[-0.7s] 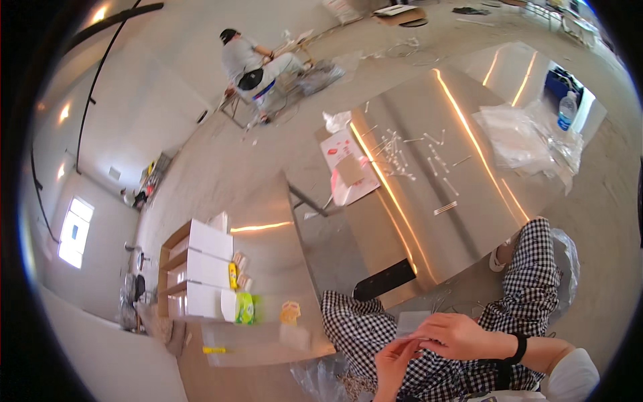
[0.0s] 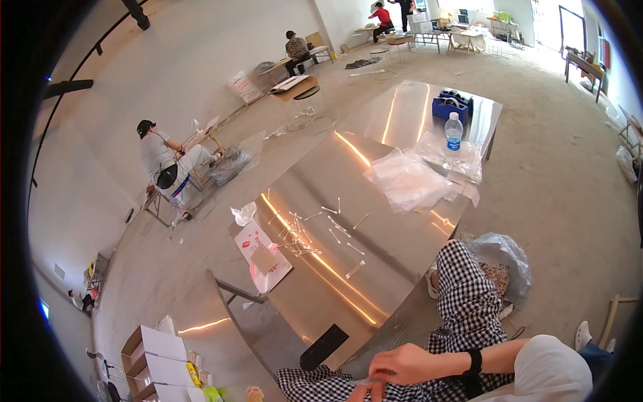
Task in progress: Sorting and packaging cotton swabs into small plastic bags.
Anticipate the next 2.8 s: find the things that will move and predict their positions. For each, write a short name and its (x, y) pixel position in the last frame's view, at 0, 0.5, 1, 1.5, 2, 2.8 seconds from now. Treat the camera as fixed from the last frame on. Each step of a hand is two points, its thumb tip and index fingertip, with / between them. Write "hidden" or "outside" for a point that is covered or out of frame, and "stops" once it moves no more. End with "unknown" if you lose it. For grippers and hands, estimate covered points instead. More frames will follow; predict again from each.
small clear plastic bag: (370, 385) (368, 386) (300, 380) (302, 365) (315, 360) hidden
left hand: (375, 383)/(374, 385) (389, 382)/(360, 369) (307, 382)/(295, 378) (315, 370)/(298, 362) (316, 366)/(305, 344) (334, 355)/(315, 327)
right hand: (376, 376)/(372, 371) (373, 383)/(366, 378) (435, 325)/(428, 309) (471, 303)/(481, 263) stops

